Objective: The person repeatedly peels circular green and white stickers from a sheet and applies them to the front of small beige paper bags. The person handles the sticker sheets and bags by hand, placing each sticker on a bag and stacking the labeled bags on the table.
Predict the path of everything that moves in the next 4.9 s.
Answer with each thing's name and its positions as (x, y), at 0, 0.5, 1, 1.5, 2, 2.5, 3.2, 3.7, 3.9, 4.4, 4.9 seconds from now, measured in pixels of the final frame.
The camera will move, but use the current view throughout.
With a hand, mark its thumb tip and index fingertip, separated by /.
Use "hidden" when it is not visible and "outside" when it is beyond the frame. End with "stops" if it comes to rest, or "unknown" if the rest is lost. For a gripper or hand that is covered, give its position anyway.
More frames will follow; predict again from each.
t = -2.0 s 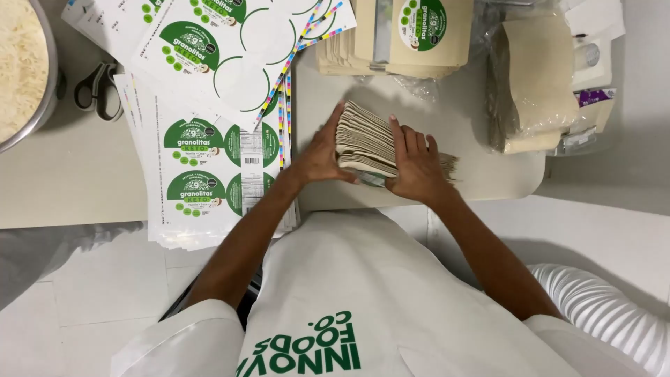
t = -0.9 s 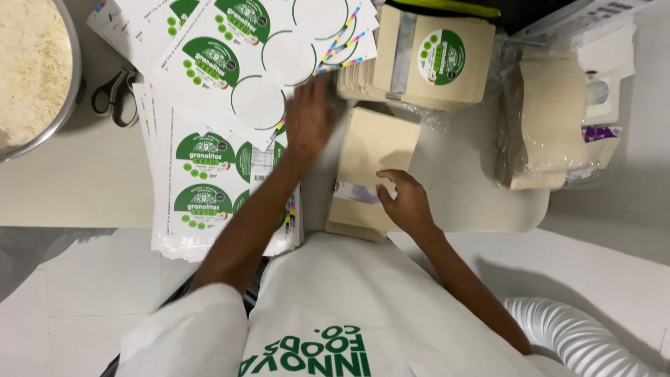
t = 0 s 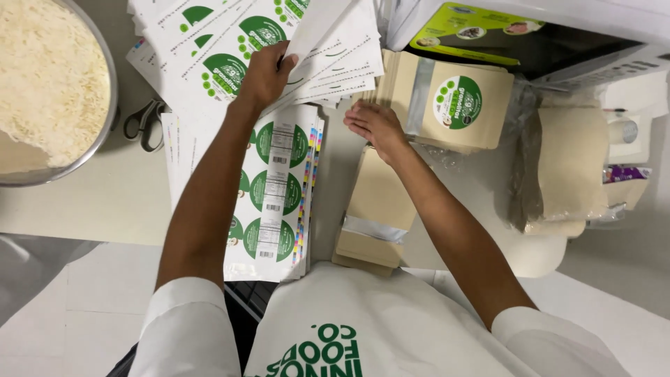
stack of sticker sheets: (277, 47) (271, 67) (350, 94) (288, 210) (248, 257) (222, 333) (270, 240) (116, 340) (169, 299) (172, 333) (172, 333)
round green and white sticker: hidden hidden hidden hidden hidden hidden hidden (222, 229) (228, 239) (234, 244) (234, 244)
round green and white sticker: hidden hidden hidden hidden hidden hidden hidden (142, 228) (167, 246) (181, 251) (181, 251)
left hand: (297, 53)/(294, 68) (314, 98)/(316, 85) (243, 82)/(154, 23) (178, 213)/(136, 127) (223, 224)/(194, 174) (106, 280)/(163, 221) (236, 214)/(224, 196) (190, 239)/(182, 232) (210, 253)/(214, 254) (283, 261)/(269, 239) (318, 277)/(311, 240)
right hand: (354, 109)/(353, 110) (284, 88)/(324, 62) (404, 111)/(413, 92) (375, 135)/(420, 85) (366, 166)/(377, 113) (409, 138)/(396, 132) (388, 141)/(395, 118) (314, 211)/(319, 186) (314, 211)/(316, 194) (397, 221)/(406, 226) (395, 231)/(411, 215)

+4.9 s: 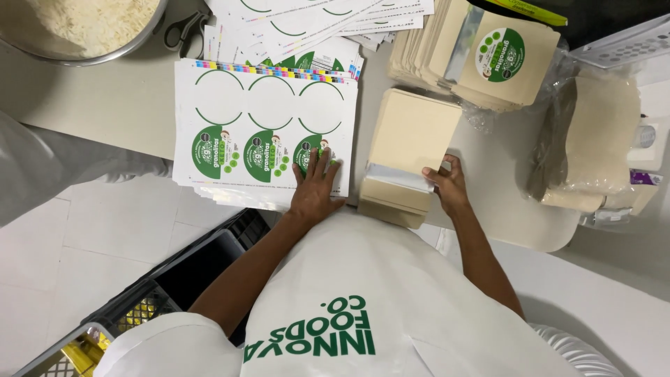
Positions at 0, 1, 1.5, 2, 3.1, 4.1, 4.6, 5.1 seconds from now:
white sticker sheet: (267, 129) (288, 132) (311, 124) (389, 118) (421, 117) (367, 4) stops
round green and white sticker: (314, 155) (336, 147) (354, 150) (517, 335) (521, 307) stops
round green and white sticker: (268, 156) (287, 158) (304, 144) (384, 145) (372, 285) stops
round green and white sticker: (216, 152) (240, 161) (258, 149) (336, 157) (366, 153) (296, 89) (415, 164) (417, 149)
left hand: (342, 201)/(341, 164) (355, 180)/(349, 157) (334, 146)/(338, 143) (493, 342)/(507, 340) (398, 244)/(411, 222) (278, 119)/(261, 93) (403, 150)/(378, 132) (408, 134)/(401, 134)
right hand: (422, 170)/(439, 158) (362, 157)/(351, 160) (366, 173)/(365, 169) (414, 158)/(422, 143) (410, 159)/(403, 149) (372, 54)/(360, 79) (433, 156)/(427, 160) (437, 141)/(439, 155)

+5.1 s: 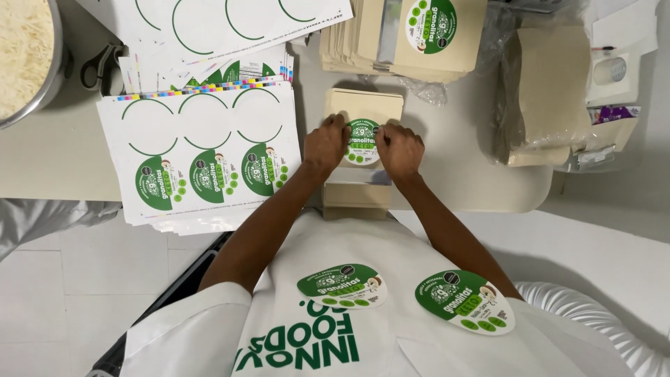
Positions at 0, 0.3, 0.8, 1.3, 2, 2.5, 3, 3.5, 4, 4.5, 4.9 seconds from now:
round green and white sticker: (465, 303) (465, 303) (465, 303) (465, 303) (465, 303) (465, 303) (465, 303) (465, 303) (468, 291) (370, 150) (368, 136)
round green and white sticker: (341, 287) (341, 287) (341, 287) (341, 287) (341, 287) (367, 154) (360, 143) (371, 142) (438, 143) stops
round green and white sticker: (362, 141) (358, 142) (378, 144) (427, 149) (432, 147) (432, 147) (432, 147) (432, 147) hidden hidden hidden
beige paper bag: (360, 149) (360, 149) (378, 151) (428, 157) (433, 156) (433, 156) (433, 156) (433, 156) hidden hidden hidden
beige paper bag: hidden hidden hidden (360, 148) (360, 148) (360, 148) (360, 148) (373, 151) (439, 152) stops
left hand: (349, 129)/(342, 130) (335, 113)/(341, 90) (346, 116)/(343, 105) (356, 252)/(359, 240) (322, 155)/(323, 161) (344, 135)/(339, 143) (335, 121)/(335, 106) (343, 117)/(342, 107) (452, 267)/(458, 257) (370, 138)/(339, 106) (349, 128)/(340, 133)
right hand: (381, 129)/(386, 143) (368, 139)/(369, 119) (401, 160)/(406, 157) (425, 164)/(440, 152) (346, 251)/(350, 266) (388, 140)/(389, 144) (379, 130)/(393, 119) (399, 160)/(412, 140) (456, 165)/(472, 157) (388, 139)/(391, 140) (387, 135)/(389, 135)

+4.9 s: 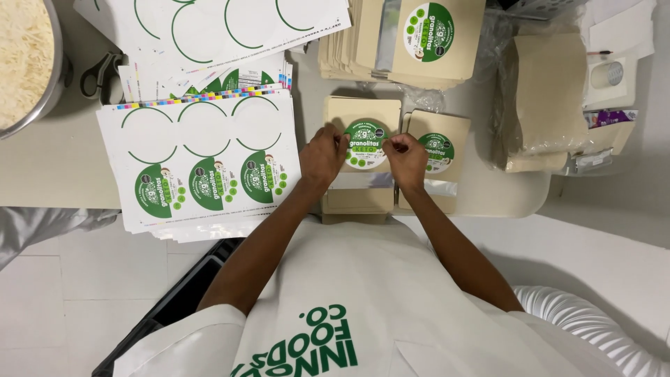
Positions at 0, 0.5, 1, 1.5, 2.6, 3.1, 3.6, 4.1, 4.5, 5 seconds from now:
white sticker sheet: (199, 160) (199, 160) (199, 160) (199, 160) (261, 142) (290, 148) (310, 139) (291, 132) (297, 126) (286, 57)
round green and white sticker: (365, 143) (359, 145) (374, 150) (433, 154) stops
round green and white sticker: (264, 176) (264, 176) (264, 176) (264, 176) (314, 159) (429, 303) (429, 280) stops
round green and white sticker: (214, 183) (214, 183) (214, 183) (214, 183) (269, 160) (313, 164) (318, 160) (349, 246) (343, 249) (343, 249)
round green and white sticker: (160, 191) (160, 191) (160, 191) (160, 191) (215, 177) (267, 203) (270, 208) (272, 189) (274, 182) (224, 134)
beige paper bag: (360, 154) (360, 154) (375, 160) (432, 163) stops
left hand: (346, 137)/(337, 141) (332, 119)/(339, 97) (340, 128)/(335, 117) (303, 187)/(266, 156) (296, 169)/(299, 164) (385, 346)/(419, 315) (313, 177)/(315, 169) (320, 281)/(325, 279) (292, 199)/(286, 188) (203, 161)/(207, 159)
right hand: (384, 143)/(386, 143) (365, 143)/(363, 124) (411, 157)/(412, 153) (430, 151)/(440, 146) (329, 180)/(326, 177) (342, 162)/(342, 154) (333, 179)/(330, 170) (325, 184)/(322, 178) (303, 191)/(300, 175) (296, 130)/(295, 113)

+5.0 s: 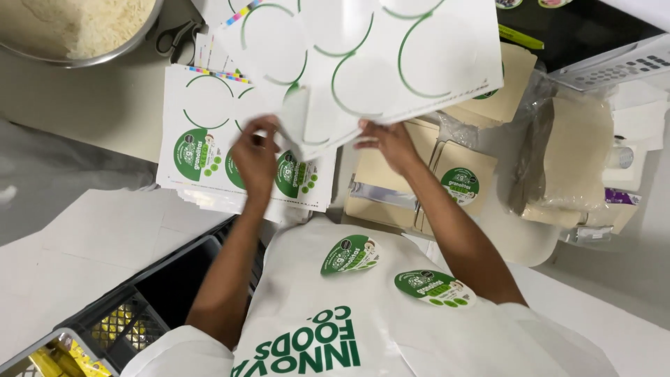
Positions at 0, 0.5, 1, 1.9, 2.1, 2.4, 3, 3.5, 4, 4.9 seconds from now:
white sticker sheet: (366, 58) (326, 29) stops
round green and white sticker: (434, 288) (434, 288) (434, 288) (434, 288) (434, 288) (434, 288) (434, 288) (434, 288) (434, 288) (426, 205)
round green and white sticker: (350, 256) (350, 256) (350, 256) (350, 256) (350, 256) (350, 256) (391, 178) (388, 166) (392, 166) (474, 176)
round green and white sticker: (292, 110) (311, 113) (401, 169) (401, 160) (412, 168) (464, 178) (464, 178) (464, 178) (464, 178) hidden
beige paper bag: (385, 176) (385, 176) (385, 176) (385, 176) (405, 180) (465, 186) (465, 186) (465, 186) (465, 186) hidden
beige paper bag: hidden hidden hidden hidden hidden (404, 161) (404, 161) (404, 161) (400, 168) (476, 181)
left hand: (269, 128)/(274, 127) (291, 137)/(295, 128) (385, 154)/(379, 158) (381, 131)/(389, 120) (401, 138)/(403, 122) (378, 195)/(374, 203) (397, 143)/(383, 162) (389, 147)/(382, 146) (385, 129)/(389, 121) (441, 179)/(447, 155)
right hand: (359, 123)/(359, 109) (358, 76)/(338, 109) (417, 160)/(415, 164) (393, 193)/(393, 174) (434, 185)/(435, 182) (471, 196)/(490, 191) (421, 160)/(420, 165) (417, 151)/(422, 162) (406, 196)/(418, 173) (453, 172)/(437, 171)

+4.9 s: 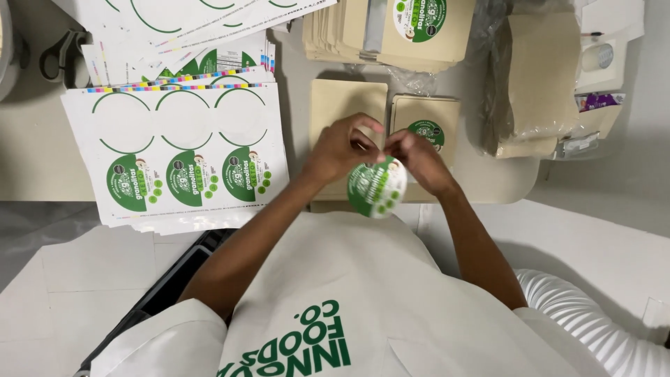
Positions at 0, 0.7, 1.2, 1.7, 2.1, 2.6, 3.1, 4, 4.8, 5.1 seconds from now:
white sticker sheet: (178, 150) (178, 150) (178, 150) (178, 150) (178, 150) (232, 142) (276, 95) (323, 89) (324, 72) (262, 27)
round green and white sticker: (377, 186) (351, 128) (342, 130) (359, 137) (414, 147) stops
round green and white sticker: (247, 173) (247, 173) (247, 173) (247, 173) (247, 173) (279, 148) (267, 133) (390, 288) stops
round green and white sticker: (192, 177) (192, 177) (192, 177) (192, 177) (192, 177) (244, 171) (289, 135) (269, 119) (302, 255) (302, 255)
round green and white sticker: (134, 182) (134, 182) (134, 182) (134, 182) (134, 182) (198, 184) (230, 148) (273, 165) (290, 129) (173, 109)
beige paper bag: (347, 134) (347, 134) (347, 134) (358, 149) (415, 156) stops
left hand: (383, 157)/(384, 128) (331, 113)/(321, 116) (323, 100)/(324, 84) (324, 127)/(325, 107) (268, 211)/(270, 192) (293, 173)/(287, 162) (232, 155)/(249, 174) (225, 129)/(239, 124) (274, 156)/(277, 151) (123, 144)/(128, 140)
right hand: (401, 141)/(386, 141) (370, 123)/(372, 127) (352, 132)/(345, 114) (391, 143)/(390, 146) (444, 149)/(460, 139) (295, 165)/(288, 155) (376, 131)/(374, 119) (354, 141)/(351, 125) (300, 151)/(295, 130) (279, 83)/(285, 85)

